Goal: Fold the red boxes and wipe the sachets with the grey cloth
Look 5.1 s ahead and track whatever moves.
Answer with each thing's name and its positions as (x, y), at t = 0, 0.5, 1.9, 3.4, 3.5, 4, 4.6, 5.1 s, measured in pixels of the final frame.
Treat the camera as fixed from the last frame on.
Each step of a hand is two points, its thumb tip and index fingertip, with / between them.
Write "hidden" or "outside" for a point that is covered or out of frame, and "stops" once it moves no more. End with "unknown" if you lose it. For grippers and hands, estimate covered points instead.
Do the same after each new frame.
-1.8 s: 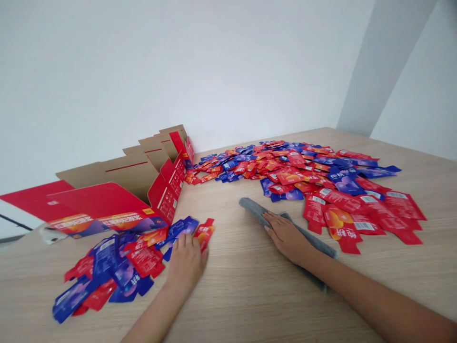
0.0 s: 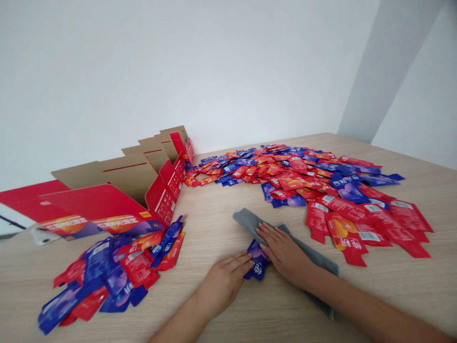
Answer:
grey cloth: (282, 246) (295, 242) (280, 239) (272, 249) (278, 240) (287, 243) (274, 248) (287, 240)
blue sachet: (257, 260) (243, 241) hidden (144, 259) stops
red and orange sachet: hidden hidden hidden (241, 255) (249, 252) (252, 249) (244, 257) (137, 244)
left hand: (244, 276)/(256, 265) (236, 244)/(239, 253) (209, 196)/(208, 189) (245, 238)/(247, 232) (246, 243)/(249, 234) (241, 245)/(248, 247) (246, 249)/(244, 255) (133, 251)/(122, 239)
right hand: (259, 254)/(250, 238) (275, 228)/(266, 214) (262, 248)/(253, 232) (256, 256)/(247, 238) (261, 247)/(253, 231) (264, 245)/(255, 224) (256, 260)/(245, 243) (264, 246)/(257, 231)

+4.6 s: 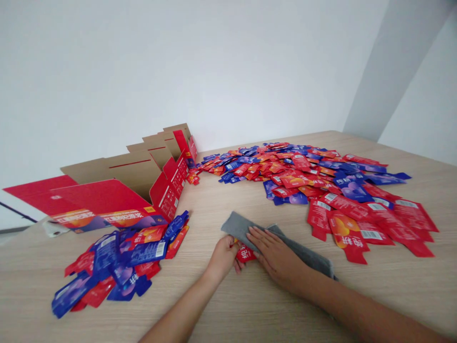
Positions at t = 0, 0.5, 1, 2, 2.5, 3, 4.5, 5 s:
grey cloth: (275, 245) (288, 237) (285, 234) (284, 233) (284, 228) (265, 248) (290, 232) (288, 233)
red and orange sachet: (245, 252) (143, 237) (128, 240) stops
blue sachet: hidden hidden hidden (230, 172) (237, 175) hidden (207, 249) hidden
left hand: (247, 245)/(245, 251) (139, 244)/(129, 232) (206, 223)/(207, 210) (227, 181)/(227, 178) (226, 186)/(228, 183) unknown
right hand: (257, 256)/(246, 239) (265, 242)/(259, 228) (264, 242)/(257, 228) (262, 237)/(255, 224) (268, 223)/(261, 215) (253, 258)/(242, 239) (268, 235)/(262, 223) (266, 236)/(260, 224)

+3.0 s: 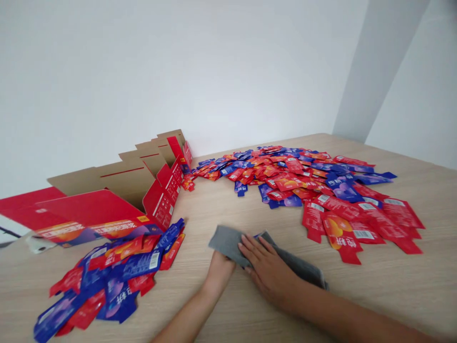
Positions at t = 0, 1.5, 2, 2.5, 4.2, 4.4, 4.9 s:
grey cloth: (263, 254) (287, 236) (285, 237) (280, 236) (276, 241) (274, 249) (282, 237)
blue sachet: hidden (203, 260) hidden hidden (165, 288) stops
red and orange sachet: hidden (188, 186) (188, 186) (190, 181) (245, 254) (243, 257) (198, 237)
right hand: (251, 265)/(239, 245) (266, 240)/(259, 228) (263, 241)/(257, 229) (261, 239)/(254, 228) (255, 258)/(246, 240) (257, 259)/(247, 240) (262, 243)/(255, 231)

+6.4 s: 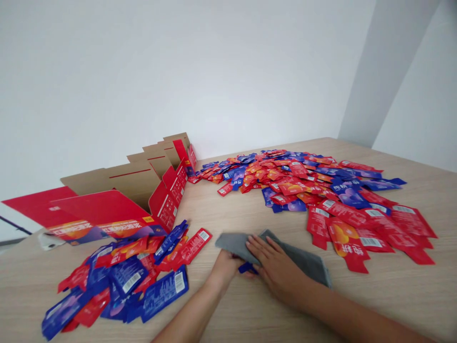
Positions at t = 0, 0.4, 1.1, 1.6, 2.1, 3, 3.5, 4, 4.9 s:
grey cloth: (273, 255) (289, 241) (298, 238) (295, 237) (293, 234) (275, 251) (302, 223) (298, 237) (288, 237)
blue sachet: (247, 264) (256, 253) (243, 239) (168, 245) (177, 249) stops
red and orange sachet: hidden hidden hidden hidden hidden hidden (263, 245) (241, 238) (165, 243)
right hand: (257, 265)/(246, 246) (268, 243)/(261, 230) (274, 238)/(268, 227) (272, 236)/(266, 225) (273, 232)/(266, 222) (258, 260)/(248, 241) (284, 225)/(274, 217) (274, 237)/(268, 226) (270, 238)/(265, 225)

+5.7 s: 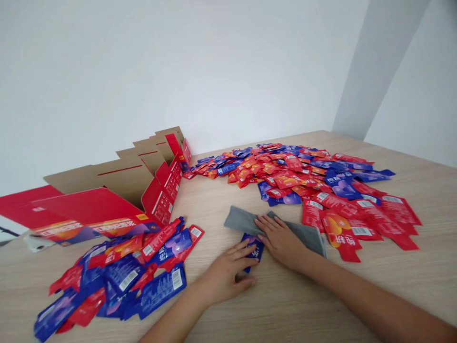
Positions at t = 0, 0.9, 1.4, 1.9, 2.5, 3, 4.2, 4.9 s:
grey cloth: (275, 231) (272, 245) (288, 233) (283, 232) (278, 230) (278, 236) (288, 232) (288, 220)
blue sachet: (251, 249) (242, 254) (188, 250) (141, 246) stops
blue sachet: hidden hidden hidden hidden (227, 171) (245, 240) hidden (161, 272)
blue sachet: hidden hidden hidden hidden hidden (222, 228) (222, 228) (235, 227)
left hand: (252, 282)/(261, 263) (247, 249)/(248, 242) unknown
right hand: (258, 242)/(251, 227) (254, 254)/(245, 235) (265, 238)/(259, 224) (262, 241)/(254, 224) (259, 239)/(249, 224) (260, 244)/(251, 224) (268, 234)/(261, 223) (280, 217)/(270, 213)

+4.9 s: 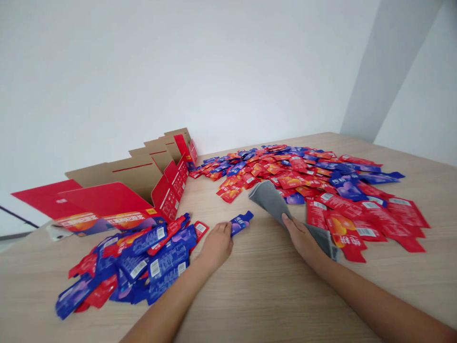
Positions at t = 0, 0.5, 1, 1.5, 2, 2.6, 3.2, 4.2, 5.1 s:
grey cloth: (291, 217) (275, 237) (290, 219) (276, 222) (281, 219) (280, 219) (281, 220) (283, 215) (266, 234)
blue sachet: (239, 223) (246, 227) (253, 232) (248, 239) (182, 234) hidden hidden hidden hidden
pile of red and blue sachets: (129, 264) (129, 264) (129, 264) (129, 264) (129, 264) (122, 269) (115, 271) (112, 269) (112, 269)
red and orange sachet: (230, 191) (230, 191) (230, 191) (230, 191) (230, 191) (230, 191) (230, 191) (230, 191) (262, 221)
left hand: (230, 238)/(235, 225) (254, 246)/(259, 237) (244, 229)/(247, 239) (244, 231)/(246, 242) (190, 241)/(185, 225) (155, 277)/(168, 258) (174, 270)/(179, 241) (226, 210)/(218, 195) (261, 253)/(261, 238)
right hand: (283, 215)/(273, 211) (261, 245)/(255, 232) (271, 229)/(264, 220) (265, 240)/(261, 236) (267, 235)/(264, 228) (268, 237)/(265, 230) (268, 235)/(264, 229) (275, 221)/(265, 220) (264, 242)/(254, 227)

